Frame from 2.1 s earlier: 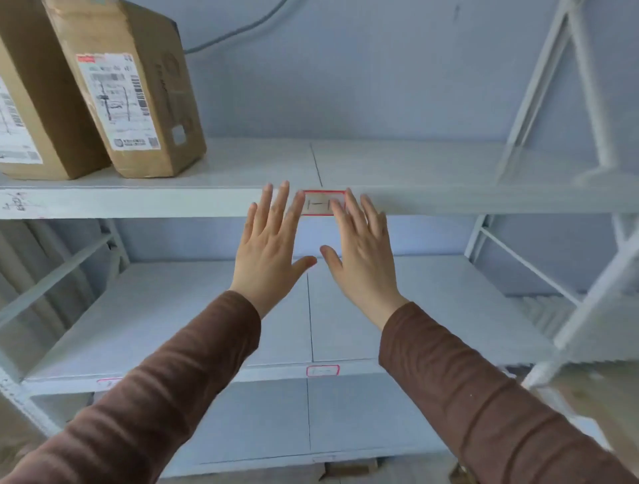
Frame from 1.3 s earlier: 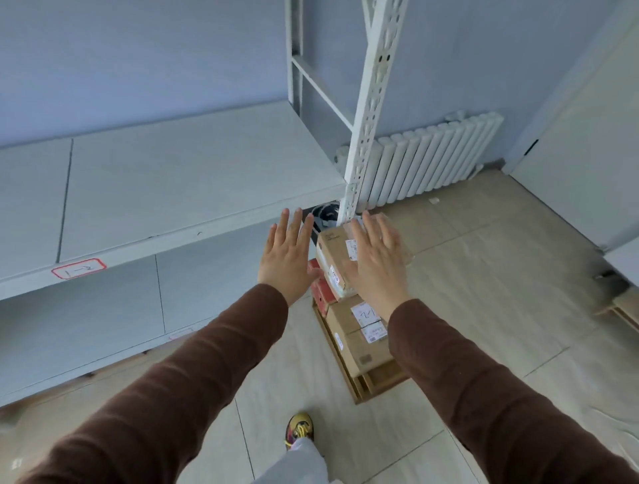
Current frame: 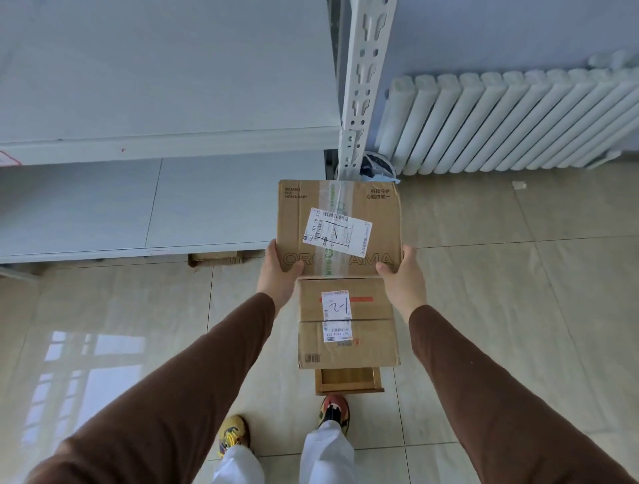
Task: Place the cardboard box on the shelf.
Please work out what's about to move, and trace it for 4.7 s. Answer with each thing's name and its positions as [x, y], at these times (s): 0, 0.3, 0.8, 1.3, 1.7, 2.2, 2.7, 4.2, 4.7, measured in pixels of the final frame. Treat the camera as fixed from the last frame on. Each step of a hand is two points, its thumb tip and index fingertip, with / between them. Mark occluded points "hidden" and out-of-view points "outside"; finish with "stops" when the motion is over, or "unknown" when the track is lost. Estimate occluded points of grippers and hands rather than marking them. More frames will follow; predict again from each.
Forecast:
wide cardboard box with green-printed tape: [338, 229] [285, 203] outside hidden hidden outside outside outside outside
left hand: [299, 263]/[283, 243] [212, 276]/[188, 243] unknown
right hand: [380, 264]/[399, 247] [328, 266]/[357, 236] unknown

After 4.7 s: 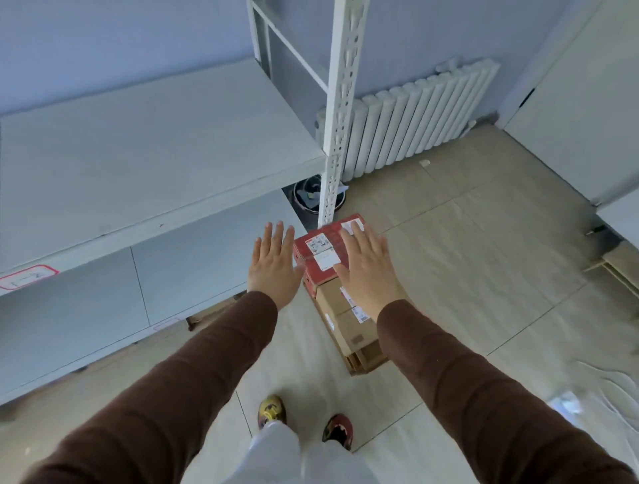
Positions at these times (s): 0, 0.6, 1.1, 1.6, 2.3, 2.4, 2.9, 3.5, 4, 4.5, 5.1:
red printed cardboard box: [324, 250] [324, 250] [338, 242] [327, 231] outside outside outside outside outside outside outside
left hand: [304, 256]/[287, 223] [317, 260]/[297, 245] [319, 269]/[302, 260] [295, 274]/[267, 256] outside outside outside outside outside outside outside
right hand: [337, 260]/[346, 226] [363, 249]/[373, 230] [359, 251]/[372, 235] [357, 242]/[373, 215] [1, 427]/[22, 364] outside outside outside outside outside outside

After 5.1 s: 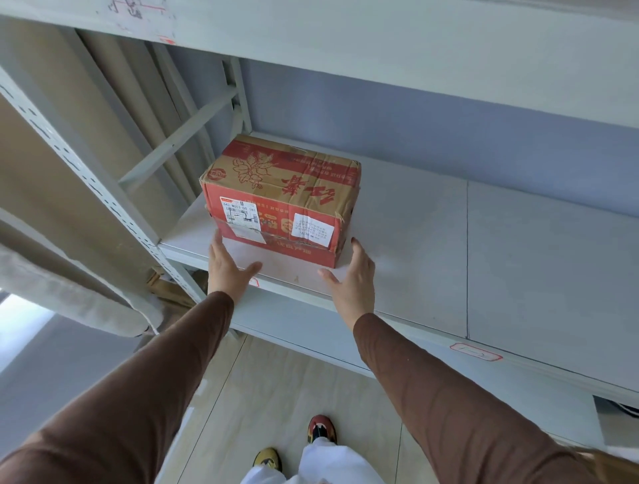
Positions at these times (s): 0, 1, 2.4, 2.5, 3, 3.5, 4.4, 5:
brown cardboard box with red stripe: outside outside outside outside outside outside [490, 322] [463, 264]
left hand: [260, 261]/[221, 231] outside outside outside outside outside [394, 361]/[387, 347] [394, 300]/[383, 285]
right hand: [322, 271]/[353, 242] outside outside outside outside outside [527, 383]/[551, 389] [487, 326]/[505, 312]

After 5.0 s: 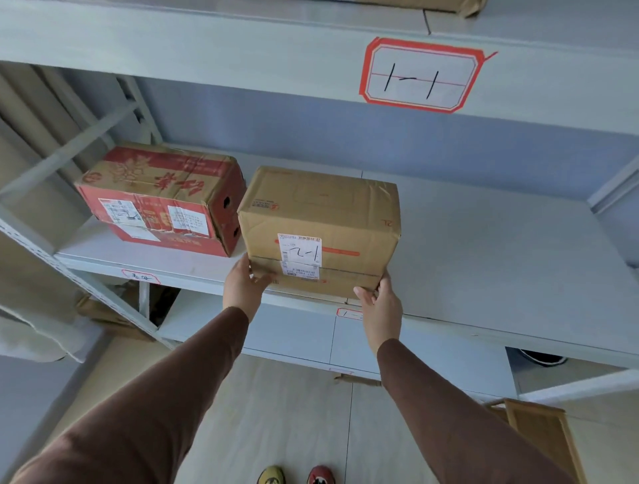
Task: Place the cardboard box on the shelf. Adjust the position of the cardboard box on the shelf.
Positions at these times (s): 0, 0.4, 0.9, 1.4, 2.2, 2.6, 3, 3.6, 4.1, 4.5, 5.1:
brown cardboard box with red stripe: [319, 234] [321, 223] [322, 218] [321, 211] [324, 220] stops
left hand: [273, 276]/[264, 264] [278, 265]/[262, 243] [281, 254]/[263, 229] [283, 254]/[253, 226] [159, 204]/[109, 116] outside outside outside outside outside outside
right hand: [357, 289]/[373, 275] [356, 278]/[379, 258] [354, 266]/[375, 249] [347, 261]/[385, 240] [167, 222]/[172, 145] outside outside outside outside outside outside

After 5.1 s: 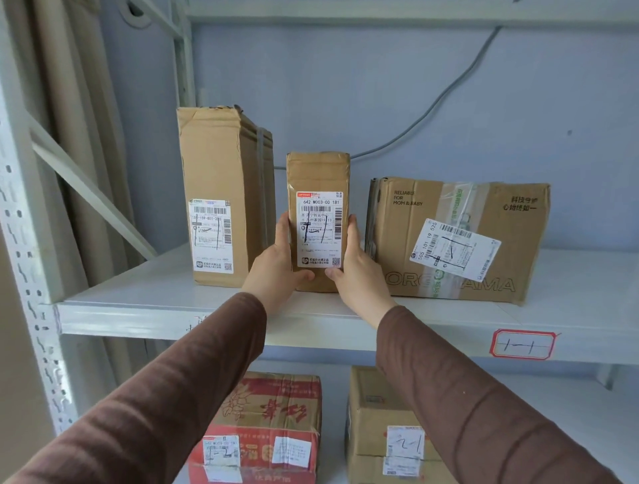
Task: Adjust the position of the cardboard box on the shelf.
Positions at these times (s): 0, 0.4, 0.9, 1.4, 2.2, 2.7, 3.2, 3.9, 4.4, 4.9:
wide cardboard box with green-printed tape: [459, 240] [459, 240] [459, 240] [454, 239] [468, 236] [499, 247] [499, 247] hidden hidden hidden
brown cardboard box with red stripe: [391, 429] [391, 429] [391, 429] [391, 429] [391, 429] [391, 429] [391, 429] [399, 409] [404, 403] [417, 402]
left hand: [309, 274]/[285, 211] [312, 279]/[282, 213] [377, 284]/[349, 213] [406, 286]/[369, 224] [418, 280]/[376, 223] [474, 397]/[448, 341] [386, 469]/[342, 413] [378, 453]/[354, 428] [380, 455]/[349, 418] outside/[293, 466]
right hand: [331, 266]/[354, 211] [331, 265]/[356, 208] [406, 280]/[442, 225] [500, 289]/[546, 237] [508, 277]/[552, 231] [511, 401]/[517, 356] [467, 474]/[491, 412] [449, 453]/[463, 431] [451, 458]/[474, 427] outside/[376, 453]

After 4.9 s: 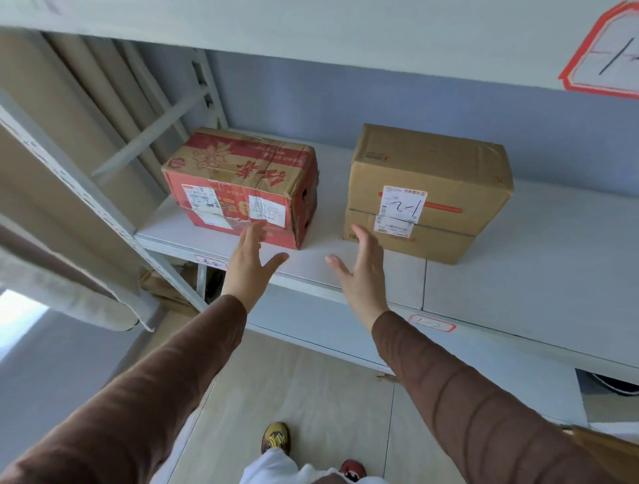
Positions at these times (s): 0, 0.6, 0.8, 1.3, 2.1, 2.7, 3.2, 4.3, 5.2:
red printed cardboard box: [243, 188] [220, 175] [225, 166] [232, 160] [240, 219] hidden hidden hidden hidden
left hand: [287, 254]/[265, 222] [209, 213]/[187, 191] [216, 201]/[195, 181] [220, 201]/[188, 175] outside unknown
right hand: [331, 256]/[354, 227] [276, 222]/[302, 193] [282, 212]/[306, 187] [283, 211]/[311, 190] outside unknown

